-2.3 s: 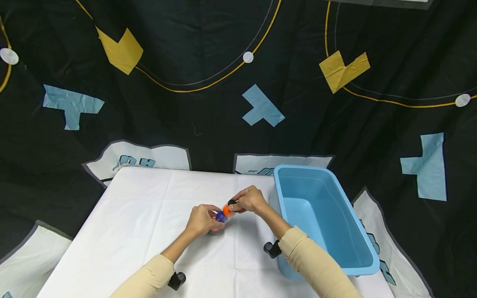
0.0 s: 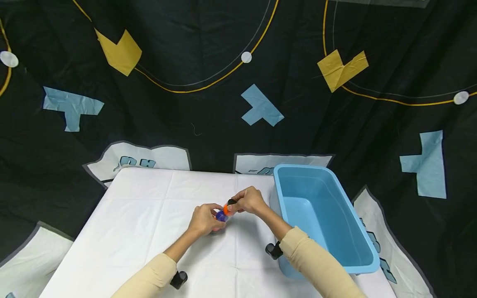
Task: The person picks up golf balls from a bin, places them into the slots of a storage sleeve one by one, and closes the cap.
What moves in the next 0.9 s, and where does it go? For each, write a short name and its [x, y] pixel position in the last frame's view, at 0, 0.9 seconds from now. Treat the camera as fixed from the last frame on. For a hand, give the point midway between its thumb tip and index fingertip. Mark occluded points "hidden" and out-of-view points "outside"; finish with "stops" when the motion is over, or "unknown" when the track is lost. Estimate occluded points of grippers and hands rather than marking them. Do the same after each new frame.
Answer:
right hand: [231, 204] [243, 192]

